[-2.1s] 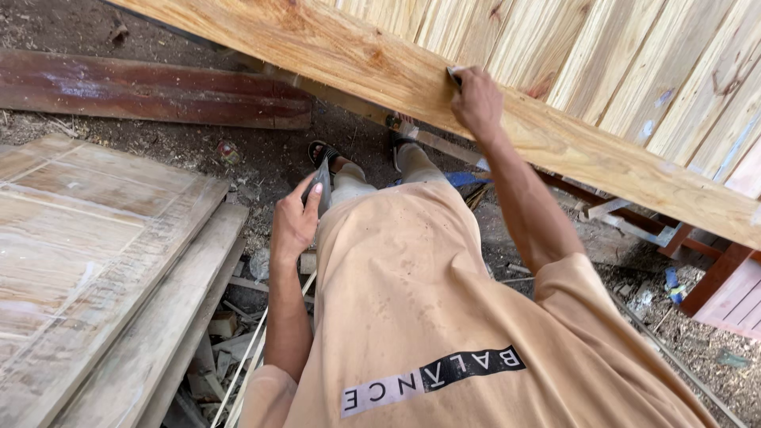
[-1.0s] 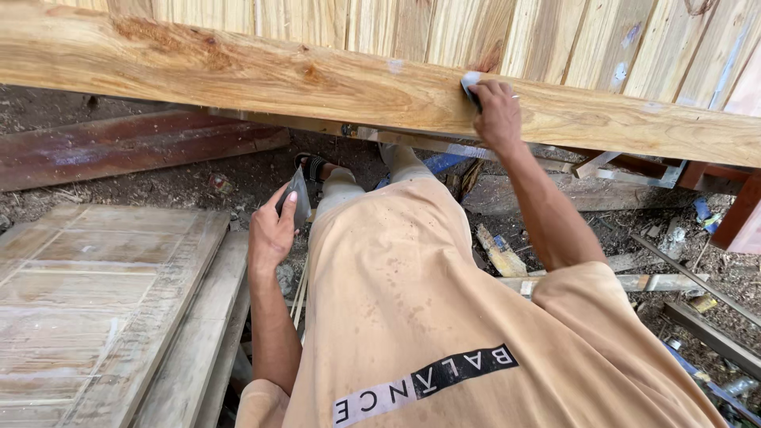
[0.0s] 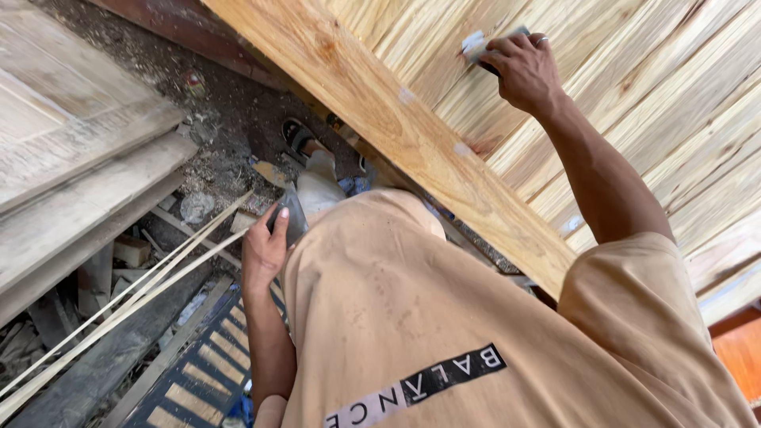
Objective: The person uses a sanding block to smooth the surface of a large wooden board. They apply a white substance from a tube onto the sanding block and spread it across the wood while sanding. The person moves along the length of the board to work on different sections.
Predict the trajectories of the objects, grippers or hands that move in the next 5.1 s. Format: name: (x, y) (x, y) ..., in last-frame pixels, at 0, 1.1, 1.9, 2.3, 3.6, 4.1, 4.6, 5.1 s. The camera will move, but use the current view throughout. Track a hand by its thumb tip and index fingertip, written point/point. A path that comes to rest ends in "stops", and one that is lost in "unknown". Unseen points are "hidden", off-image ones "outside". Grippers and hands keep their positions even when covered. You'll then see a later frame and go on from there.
metal scraper blade: (289, 215) (324, 181) (256, 145) (262, 161) (66, 105) (62, 94) (41, 102) (32, 76)
metal scraper blade: (493, 50) (442, 93) (343, 163) (370, 88) outside outside outside outside
left hand: (286, 208)/(278, 200) (309, 170)/(316, 153) (242, 168)/(233, 123) (250, 162)/(260, 146) (46, 84)/(76, 84) (42, 69)/(74, 71) (23, 75)/(58, 78) (3, 49)/(39, 51)
right hand: (505, 65)/(484, 46) (454, 92)/(432, 85) (360, 157)/(340, 123) (367, 88)/(364, 78) outside outside outside outside

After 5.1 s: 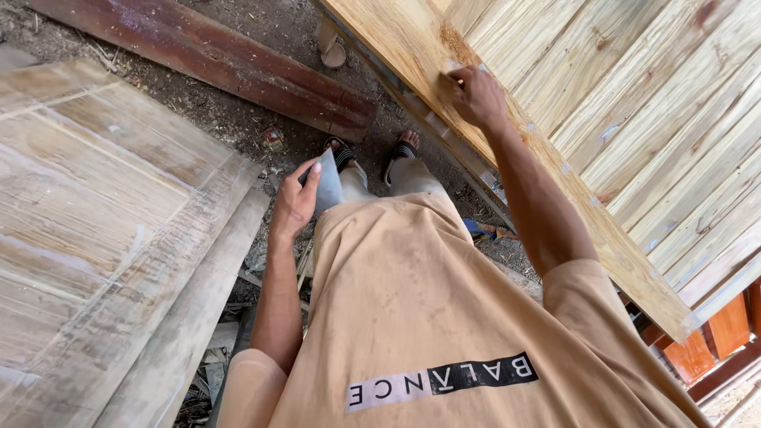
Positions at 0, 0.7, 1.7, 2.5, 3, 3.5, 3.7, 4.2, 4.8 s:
metal scraper blade: (325, 183) (261, 88) outside outside outside (475, 29) outside outside outside
metal scraper blade: (453, 75) (342, 101) outside outside outside (429, 86) (487, 33) outside (614, 0)
left hand: (319, 167)/(317, 160) (242, 88)/(233, 65) outside outside outside (474, 3)/(468, 34) outside outside outside
right hand: (452, 84)/(448, 80) (372, 121)/(335, 95) outside outside outside unknown

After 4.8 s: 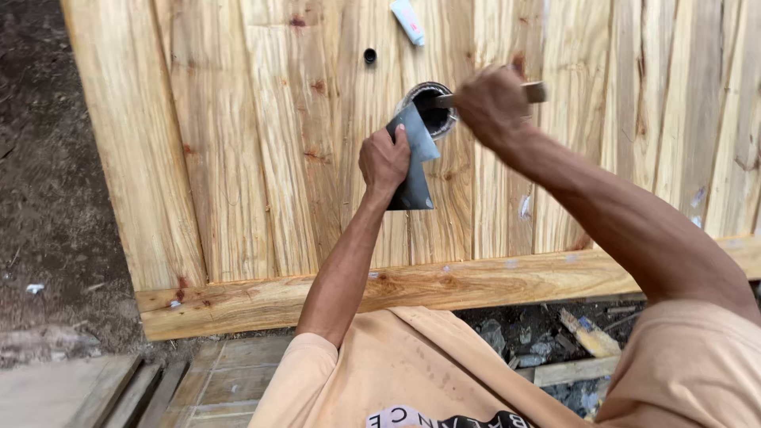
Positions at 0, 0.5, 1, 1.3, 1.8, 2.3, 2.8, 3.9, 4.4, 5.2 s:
metal scraper blade: (414, 134) (399, 134) (406, 137) (377, 167) (369, 184) (376, 180) (369, 181) (285, 229) (410, 284) (429, 337)
metal scraper blade: (410, 190) (392, 200) (366, 200) (333, 213) (330, 220) (348, 240) (342, 234) (261, 296) (345, 346) (358, 381)
wooden stir stick: (487, 97) (552, 105) (525, 152) (480, 172) (498, 188) (513, 194) (484, 80) (416, 114) stops
small white hardener tube: (408, 21) (408, 21) (408, 21) (408, 21) (408, 21) hidden hidden (348, 197) (473, 308) (477, 375)
left hand: (403, 122)/(395, 145) (387, 129)/(388, 152) (378, 117)/(399, 138) (350, 141)/(371, 164) (344, 161)/(360, 181) (355, 164)/(375, 174) (346, 172)/(362, 178) (251, 219)/(276, 218) (391, 265)/(405, 270) (411, 311)/(421, 324)
right hand: (493, 76)/(507, 98) (556, 101)/(583, 111) (580, 171)/(586, 167) (530, 194)/(523, 174) (536, 196)/(531, 187) (548, 204)/(528, 193) (473, 92)/(470, 81) (341, 207)/(343, 184) (459, 306)/(462, 280) (482, 336)/(475, 335)

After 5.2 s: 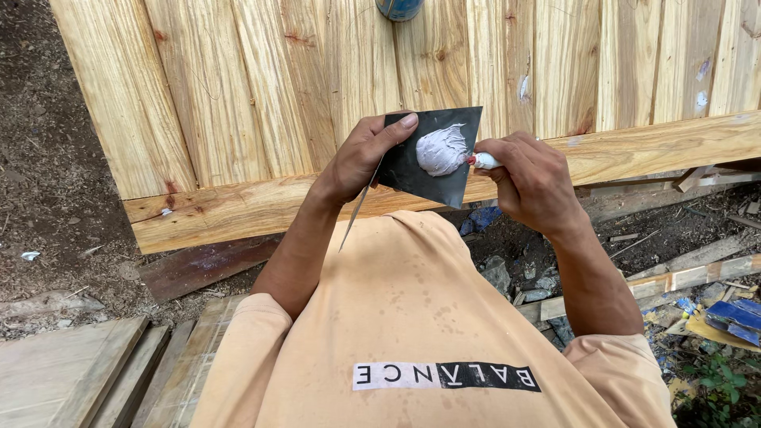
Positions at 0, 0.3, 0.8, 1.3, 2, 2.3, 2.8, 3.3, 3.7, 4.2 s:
metal scraper blade: (430, 155) (426, 145) (380, 116) (356, 89) (355, 123) (364, 139) (358, 130) (368, 115) (361, 117) (365, 125)
metal scraper blade: (358, 212) (364, 200) (336, 187) (348, 171) (407, 139) (391, 133) (397, 128) (401, 122) (422, 101) (422, 140)
small white hardener tube: (485, 160) (482, 149) (441, 112) (414, 55) stops
left hand: (410, 117)/(421, 148) (408, 109)/(428, 130) (352, 95)/(373, 117) (315, 104)/(340, 101) (348, 142)/(347, 108) (348, 124)/(362, 115) (342, 121)/(364, 124) (336, 104)/(362, 82) (318, 109)/(339, 84) (357, 142)/(352, 101)
right hand: (488, 159)/(481, 148) (485, 149)/(479, 135) (434, 116)/(442, 107) (381, 179)/(358, 160) (424, 142)/(408, 100) (413, 143)/(384, 138) (427, 149)/(390, 141) (429, 148)/(392, 139) (441, 133)/(401, 121) (449, 147)/(436, 101)

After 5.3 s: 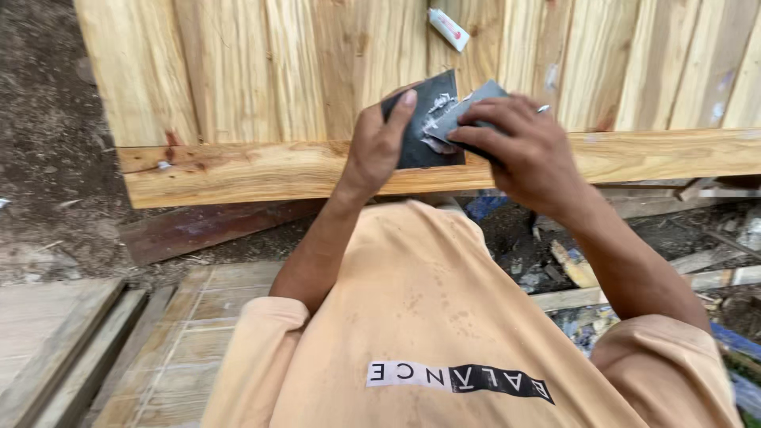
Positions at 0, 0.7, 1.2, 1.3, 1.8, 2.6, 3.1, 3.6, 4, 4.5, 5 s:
metal scraper blade: (423, 121) (502, 173) (556, 182) (548, 178) (474, 182) (476, 175) (494, 184) (460, 166) (562, 191) (476, 166) (499, 192)
metal scraper blade: (472, 117) (577, 148) (584, 168) (579, 170) (524, 168) (558, 226) (590, 88) (533, 192) (598, 131) (563, 112) (548, 93)
left hand: (408, 101)/(430, 99) (466, 178)/(472, 151) (560, 202)/(544, 164) (550, 195)/(534, 156) (460, 175)/(474, 176) (441, 178)/(460, 141) (450, 195)/(455, 156) (427, 189)/(424, 147) (537, 176)/(546, 157) (442, 170)/(461, 148) (466, 186)/(488, 172)
right hand: (473, 151)/(455, 131) (583, 164)/(564, 159) (597, 167)/(572, 139) (589, 171)/(566, 153) (542, 179)/(520, 185) (582, 274)/(557, 234) (619, 117)/(640, 64) (536, 182)/(511, 179) (578, 74)/(535, 105) (580, 86)/(570, 112) (590, 74)/(565, 67)

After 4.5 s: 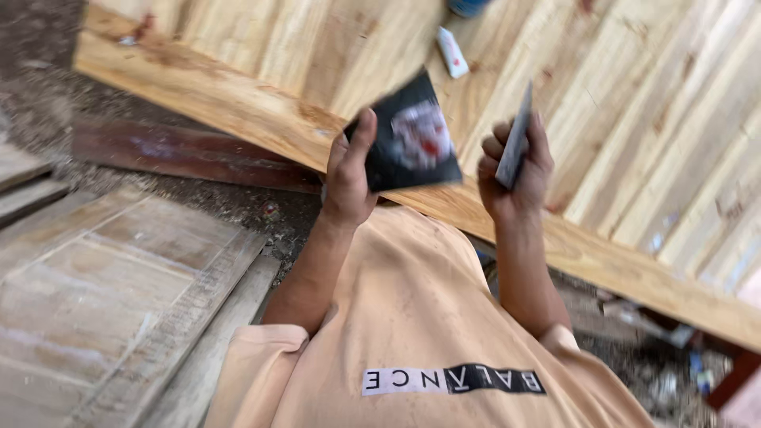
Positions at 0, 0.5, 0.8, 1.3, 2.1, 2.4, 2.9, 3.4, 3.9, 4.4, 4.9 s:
metal scraper blade: (407, 136) (416, 167) (406, 139) (406, 152) (387, 164) (394, 133) (415, 125) (411, 97) (417, 128) (403, 135) (393, 145)
metal scraper blade: (516, 137) (508, 111) (513, 124) (453, 169) (447, 143) (443, 133) (452, 152) (521, 124) (465, 130) (456, 139) (456, 131)
left hand: (369, 118)/(401, 113) (384, 143)/(413, 143) (354, 139)/(374, 115) (392, 164)/(405, 122) (370, 134)/(400, 142) (381, 114)/(409, 121) (388, 111)/(419, 89) (375, 108)/(396, 71) (408, 123)/(423, 103) (398, 118)/(413, 133) (390, 115)/(409, 120)
right hand: (539, 119)/(522, 138) (549, 105)/(532, 94) (555, 128)/(558, 110) (466, 159)/(466, 129) (457, 173)/(421, 164) (462, 164)/(427, 149) (465, 176)/(448, 162) (507, 151)/(512, 111) (477, 153)/(443, 136) (476, 159)/(443, 146) (467, 158)/(429, 143)

